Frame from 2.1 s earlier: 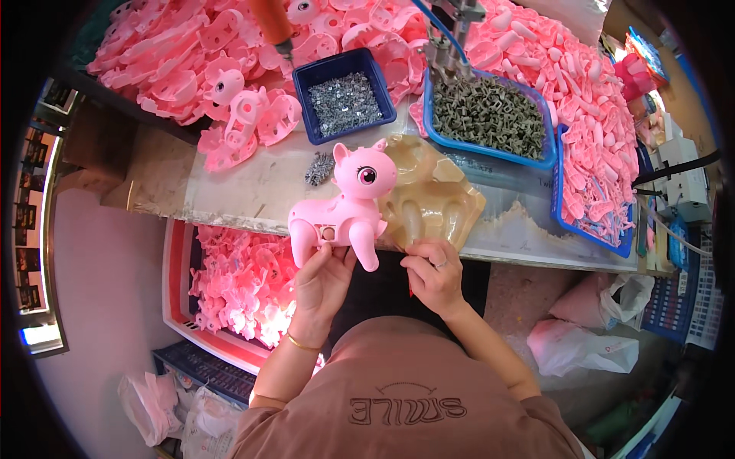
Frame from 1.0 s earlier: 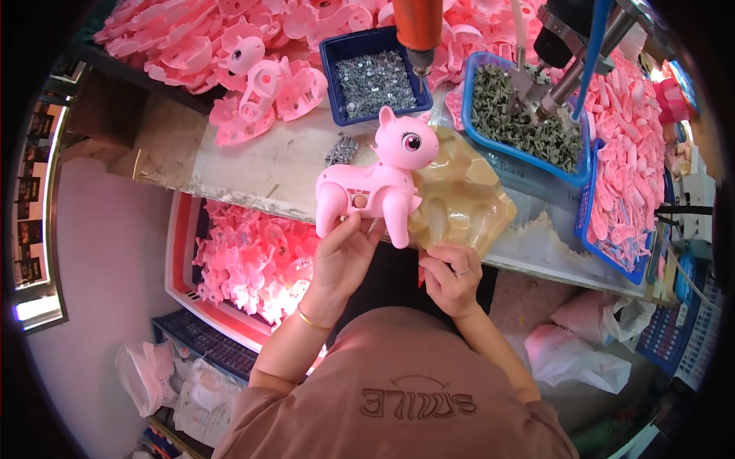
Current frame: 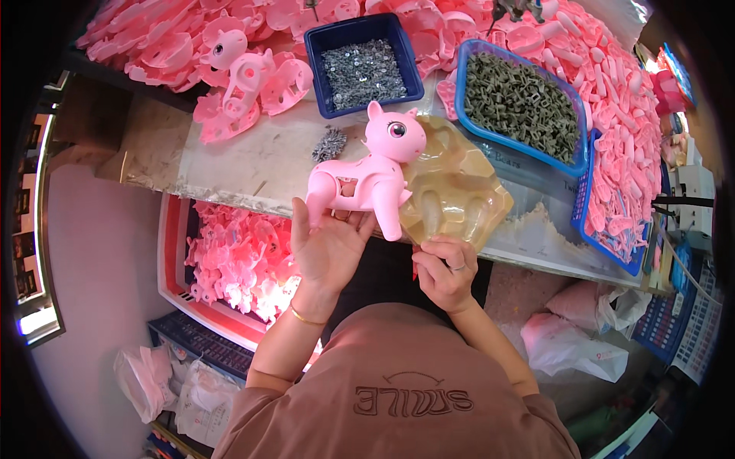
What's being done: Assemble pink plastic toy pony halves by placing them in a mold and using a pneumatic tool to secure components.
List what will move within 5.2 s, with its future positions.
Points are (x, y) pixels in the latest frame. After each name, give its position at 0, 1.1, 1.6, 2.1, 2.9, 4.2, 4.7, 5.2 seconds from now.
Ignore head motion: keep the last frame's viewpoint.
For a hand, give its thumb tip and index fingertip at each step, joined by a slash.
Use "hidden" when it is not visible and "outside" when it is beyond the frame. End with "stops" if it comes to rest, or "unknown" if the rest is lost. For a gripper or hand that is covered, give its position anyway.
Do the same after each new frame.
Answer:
assembled pink toy pony: (367, 172) (351, 193) hidden hidden hidden (262, 262) stops
pink pony body half shell: (241, 69) (241, 69) (241, 69) (241, 69) (241, 69) (241, 69) (241, 69) (391, 202)
pink pony leg piece: hidden hidden hidden hidden (475, 206) (433, 223) stops
left hand: (285, 197)/(341, 171) (275, 219)/(318, 181) (232, 260)/(215, 252) (360, 257)/(359, 254) (467, 219)/(476, 199) (416, 231)/(420, 198) (264, 111)/(229, 92) (411, 245)/(416, 218)
right hand: (422, 255)/(418, 256) (418, 257)/(414, 259) (420, 257)/(415, 260) (532, 179)/(535, 163) (540, 218)/(538, 198) (480, 226)/(480, 205) (480, 217)/(478, 202) (429, 240)/(427, 179)

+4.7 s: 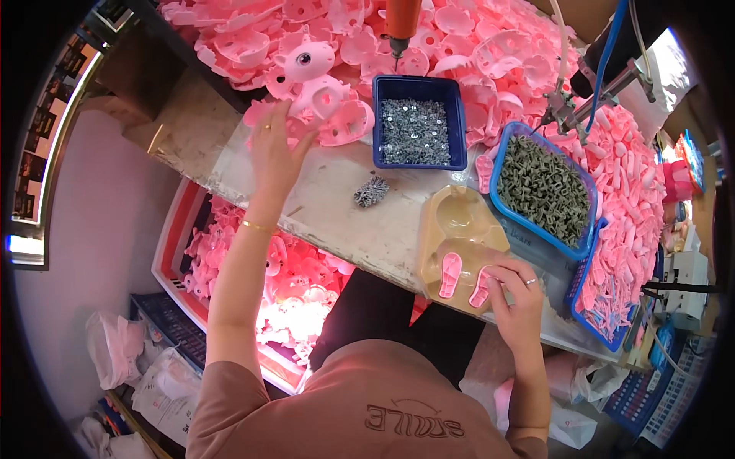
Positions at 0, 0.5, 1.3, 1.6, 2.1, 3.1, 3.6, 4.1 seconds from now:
pink pony body half shell: (314, 85) (419, 255) (469, 253) (468, 253) (462, 253) (455, 244) stops
left hand: (317, 135)/(290, 105) (425, 296)/(436, 274) (463, 282)/(484, 239) (464, 286)/(483, 243) (459, 284)/(479, 243) (483, 245)/(484, 248) (480, 251)/(480, 254) (487, 253)/(486, 251)
right hand: (490, 283)/(491, 270) (446, 295)/(458, 243) (487, 292)/(506, 255) (486, 291)/(503, 257) (548, 245)/(556, 233) (590, 291)/(593, 279) (620, 290)/(621, 287) (583, 279)/(589, 270)

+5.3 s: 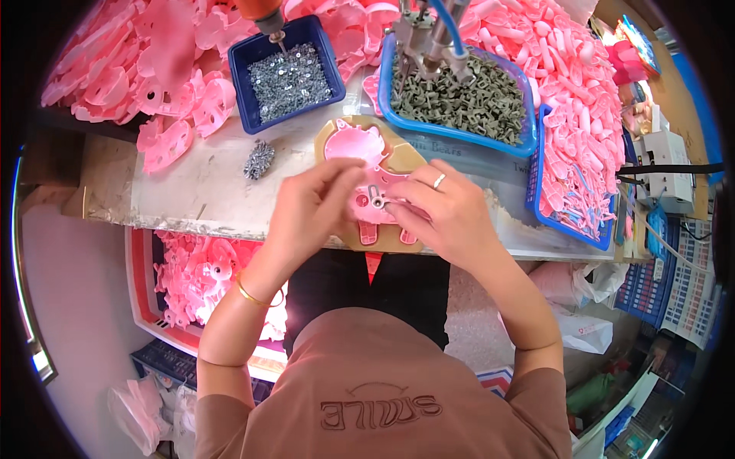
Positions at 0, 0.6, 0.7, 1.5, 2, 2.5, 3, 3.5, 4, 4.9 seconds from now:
pink pony body half shell: (370, 181) (367, 177) (367, 178) (376, 185) (373, 190) (385, 186) (385, 186) (385, 186) (385, 186) (394, 187)
orange electric screwdriver: (261, 10) (261, 10) (261, 10) (261, 10) (261, 10) (276, 5) outside (393, 21) (443, 42) (497, 80)
small silver screw: hidden hidden hidden hidden hidden hidden hidden (368, 144) (389, 169) (412, 197)
left hand: (357, 177)/(363, 175) (356, 226)/(364, 203) (359, 231)/(365, 206) (360, 229)/(368, 204) (358, 215)/(361, 189) (281, 99)/(286, 98) (296, 101)/(289, 97) (360, 157)/(359, 144) (379, 178)/(385, 169) (398, 216)/(398, 199)
right hand: (397, 209)/(396, 196) (379, 208)/(381, 196) (379, 206)/(380, 194) (410, 202)/(420, 197) (305, 128)/(314, 72) (177, 10)/outside (255, 23)/(274, 13) (292, 39)/(299, 12) (337, 63)/(340, 18) (423, 123)/(416, 99)

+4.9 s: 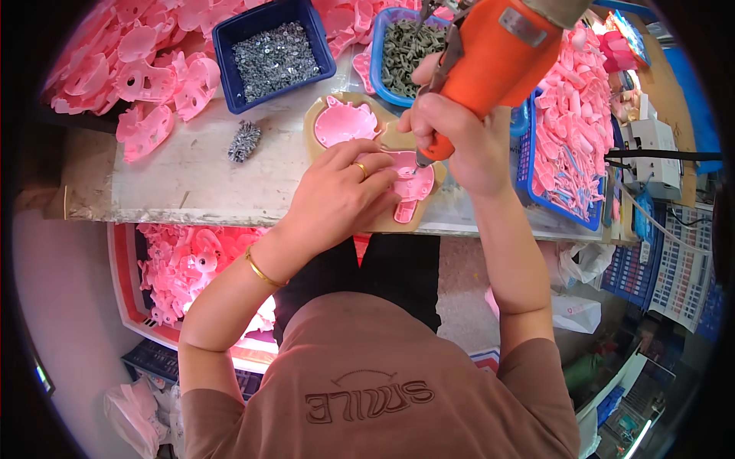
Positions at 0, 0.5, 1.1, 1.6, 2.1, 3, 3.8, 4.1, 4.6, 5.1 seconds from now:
pink pony body half shell: (385, 166) (385, 166) (375, 164) (382, 159) (383, 163) (254, 262) hidden hidden hidden hidden
pink pony leg piece: (405, 210) (405, 210) (405, 210) (405, 210) (405, 210) (285, 315) hidden hidden hidden hidden
small gray-green connector: (357, 176) (357, 176) (357, 176) (357, 176) (357, 176) (229, 276) hidden hidden hidden hidden
orange electric screwdriver: (496, 60) (501, 71) (357, 19) hidden hidden hidden hidden hidden hidden hidden
black and silver pneumatic screwdriver: hidden hidden hidden outside (445, 79) outside stops
pink pony leg piece: hidden hidden hidden hidden hidden hidden hidden hidden (424, 148) (397, 188)
left hand: (391, 196)/(391, 178) (393, 195)/(389, 178) (374, 209)/(377, 178) (381, 212)/(384, 177) (378, 214)/(368, 190) (228, 310)/(224, 293) (312, 262)/(316, 221) (356, 267)/(365, 235) (402, 185)/(433, 147) (386, 222)/(393, 200)
right hand: (424, 98)/(415, 74) (424, 109)/(426, 104) outside unknown

